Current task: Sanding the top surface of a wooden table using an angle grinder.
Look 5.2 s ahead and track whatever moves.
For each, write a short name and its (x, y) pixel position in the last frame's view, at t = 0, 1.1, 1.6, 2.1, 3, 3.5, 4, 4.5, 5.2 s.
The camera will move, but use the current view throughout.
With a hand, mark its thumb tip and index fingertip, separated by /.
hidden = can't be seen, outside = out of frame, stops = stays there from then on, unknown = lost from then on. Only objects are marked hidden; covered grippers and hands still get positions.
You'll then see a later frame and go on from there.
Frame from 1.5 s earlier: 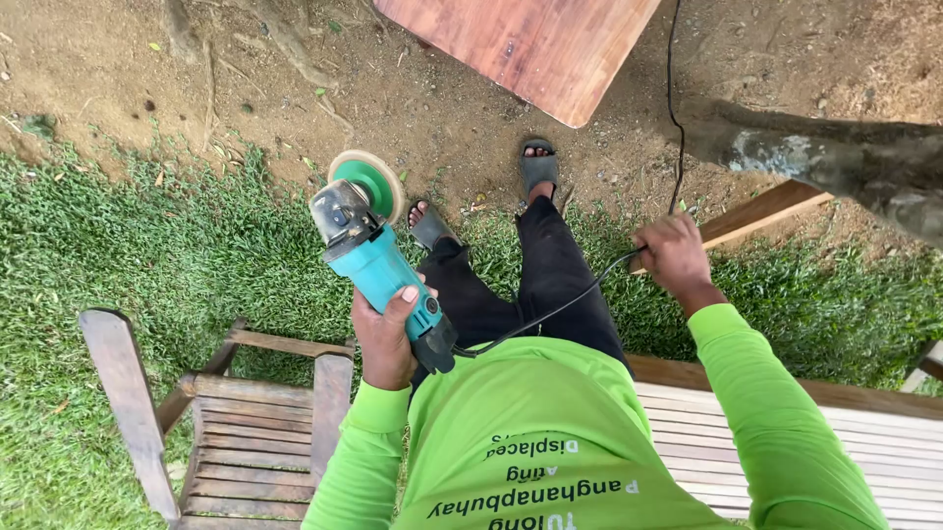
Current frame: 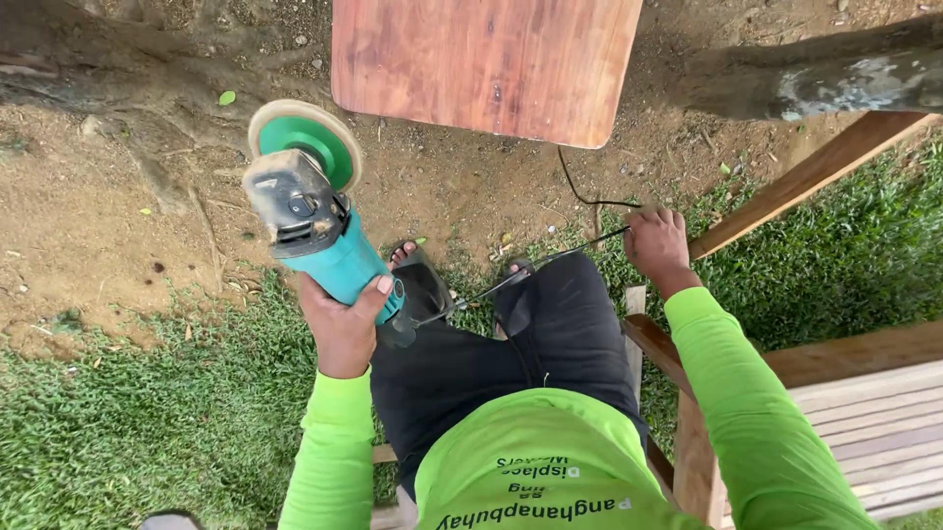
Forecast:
teal angle grinder with green sanding disc: (321, 228) (307, 255) (307, 246) (307, 245) (331, 258) (324, 260) (324, 255) (329, 246) (349, 224)
left hand: (386, 277)/(340, 244) (361, 260)/(310, 251) (376, 252)/(326, 244) (373, 252)/(324, 245) (385, 269)/(352, 257) (366, 267)/(343, 254) (368, 264)/(347, 250) (378, 255)/(345, 242) (404, 241)/(364, 224)
right hand: (629, 233)/(628, 221) (566, 132)/(598, 106) (593, 74)/(632, 26) (604, 78)/(636, 32) (425, 311)/(418, 271) (424, 305)/(409, 271) (428, 302)/(410, 273) (428, 297)/(410, 264) (434, 275)/(425, 246)

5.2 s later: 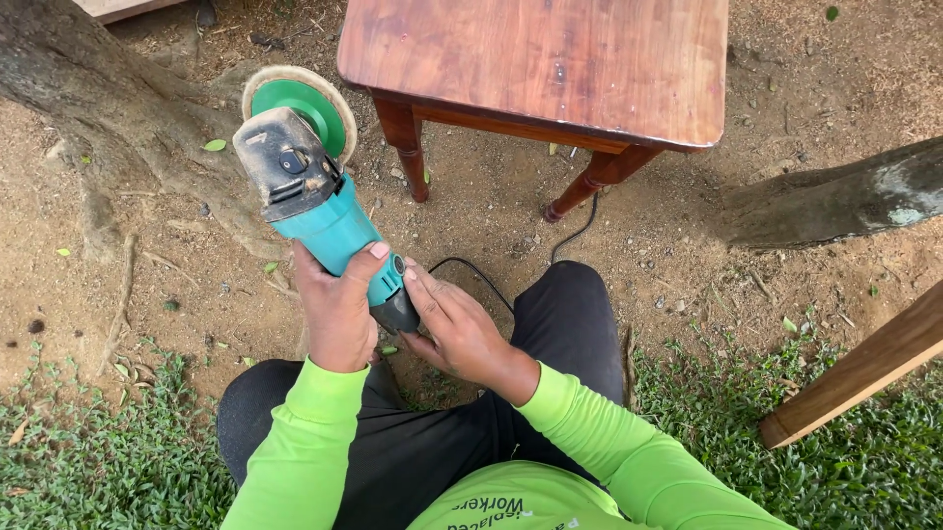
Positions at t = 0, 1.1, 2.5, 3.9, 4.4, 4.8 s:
teal angle grinder with green sanding disc: (314, 199) (329, 188) (364, 173) (352, 167) (356, 169) (360, 168)
left hand: (381, 247)/(335, 213) (399, 230)/(354, 206) (415, 226)/(372, 196) (392, 212)/(356, 188) stops
right hand: (406, 335)/(407, 272) (420, 326)/(423, 262) (404, 298)/(418, 216) (352, 226)/(372, 178) stops

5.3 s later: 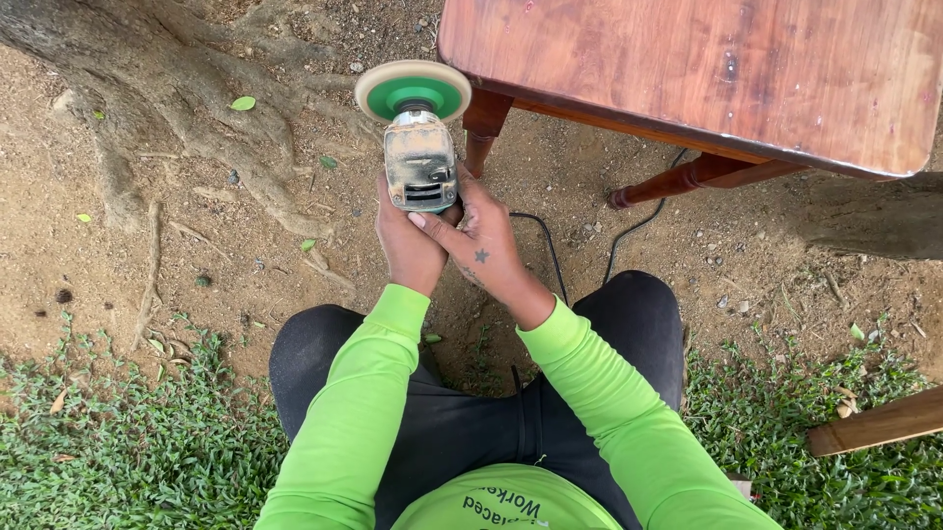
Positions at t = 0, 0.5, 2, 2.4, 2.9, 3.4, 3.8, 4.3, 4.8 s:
teal angle grinder with green sanding disc: (418, 150) (425, 149) (443, 154) (448, 157) (488, 161) (533, 169) (538, 168) (458, 152) (430, 150)
left hand: (452, 200)/(418, 168) (453, 199)/(421, 165) (472, 200)/(428, 162) (476, 202)/(436, 161) (508, 208)/(469, 165) (546, 214)/(505, 164) (553, 217)/(514, 165) (487, 197)/(447, 164) (466, 196)/(424, 162)
right hand: (415, 216)/(439, 154) (420, 216)/(441, 159) (435, 219)/(451, 176) (440, 221)/(458, 171) (473, 223)/(490, 187) (512, 225)/(528, 192) (520, 225)/(539, 193) (455, 218)/(477, 164) (431, 219)/(456, 159)

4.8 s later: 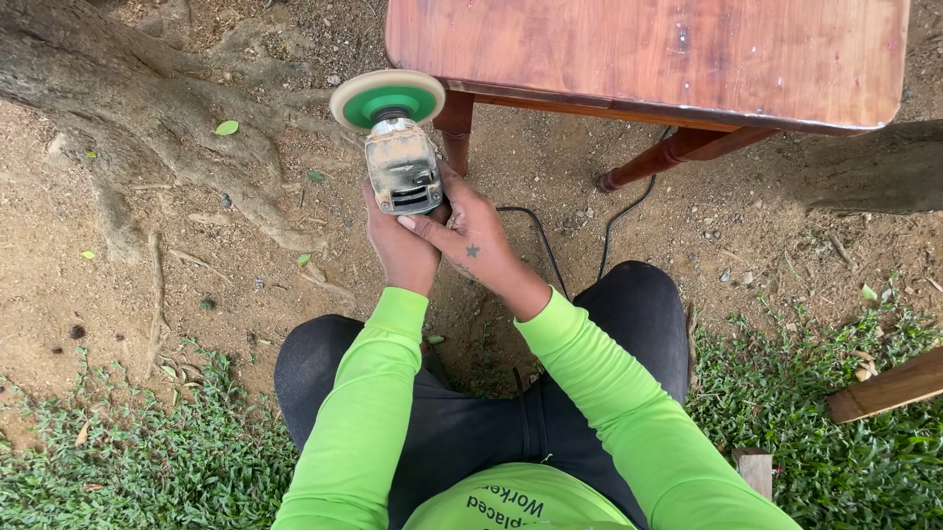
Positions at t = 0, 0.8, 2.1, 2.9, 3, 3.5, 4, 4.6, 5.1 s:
teal angle grinder with green sanding disc: (399, 153) (453, 153) (551, 159) (510, 172) (493, 178) (487, 167) (491, 166) (493, 163) (501, 158)
left hand: (441, 195)/(396, 166) (486, 200)/(442, 163) (567, 208)/(523, 159) (544, 219)/(494, 186) (528, 224)/(485, 187) (517, 216)/(483, 177) (516, 218)/(488, 175) (521, 218)/(489, 168) (528, 214)/(497, 167)
right hand: (406, 221)/(427, 159) (451, 219)/(467, 175) (537, 221)/(550, 184) (519, 240)/(533, 178) (505, 246)/(520, 177) (486, 238)/(504, 178) (484, 230)/(509, 179) (483, 227)/(514, 171) (490, 222)/(522, 169)

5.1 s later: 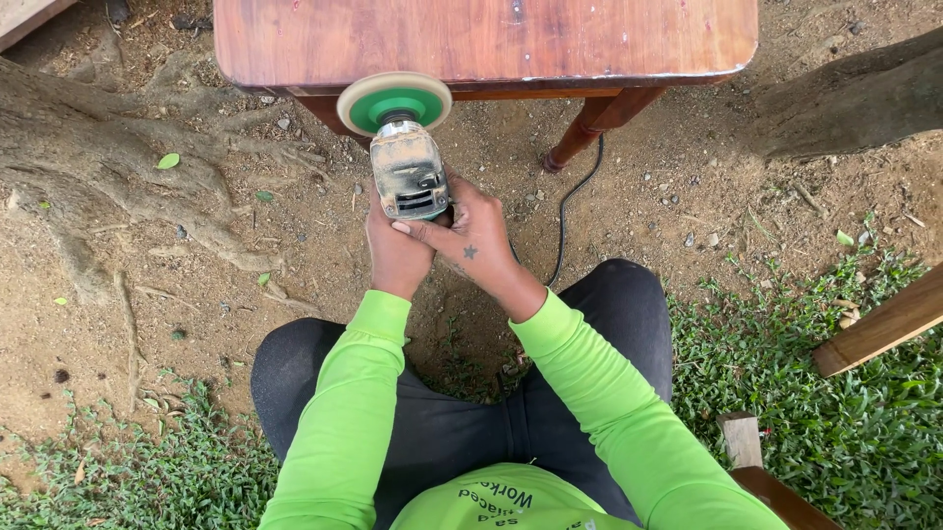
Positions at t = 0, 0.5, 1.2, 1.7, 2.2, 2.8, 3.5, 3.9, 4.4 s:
teal angle grinder with green sanding disc: (405, 158) (429, 155) (489, 148) (526, 148) (473, 152) (480, 154) (509, 152) (430, 161) (354, 171)
left hand: (447, 210)/(407, 168) (464, 208)/(425, 166) (512, 206)/(478, 170) (540, 201)/(505, 154) (495, 206)/(463, 166) (497, 207)/(463, 164) (523, 202)/(482, 155) (457, 208)/(415, 168) (401, 215)/(351, 175)
right hand: (401, 224)/(430, 165) (423, 222)/(443, 182) (472, 216)/(489, 177) (502, 214)/(520, 177) (461, 219)/(481, 183) (466, 223)/(483, 181) (490, 218)/(509, 177) (424, 227)/(437, 180) (361, 244)/(376, 183)

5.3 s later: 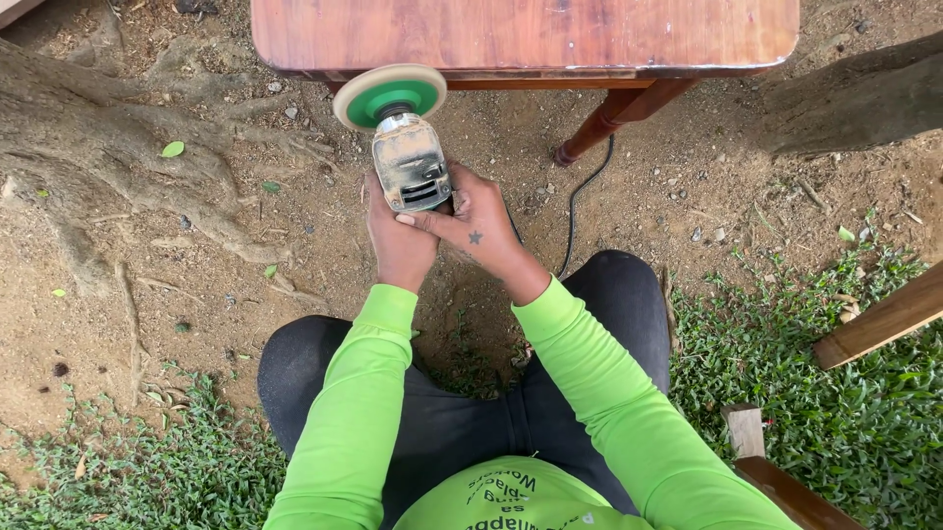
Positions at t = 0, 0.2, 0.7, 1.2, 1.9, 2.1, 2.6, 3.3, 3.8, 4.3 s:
teal angle grinder with green sanding disc: (407, 150) (426, 148) (495, 139) (548, 134) (589, 132) (591, 133) (523, 138) (602, 128) (634, 122) (583, 129)
left hand: (442, 199)/(401, 164) (460, 198)/(419, 161) (511, 194)/(480, 154) (556, 190)/(524, 142) (587, 187)/(557, 139) (592, 187)/(560, 138) (541, 193)/(508, 153) (603, 184)/(573, 139) (627, 176)/(603, 133) (587, 182)/(551, 142)
right hand: (403, 219)/(422, 164) (421, 217)/(445, 156) (483, 211)/(500, 163) (526, 203)/(543, 166) (562, 200)/(577, 155) (567, 200)/(581, 156) (511, 209)/(529, 162) (579, 198)/(593, 152) (602, 189)/(617, 148) (564, 200)/(576, 152)

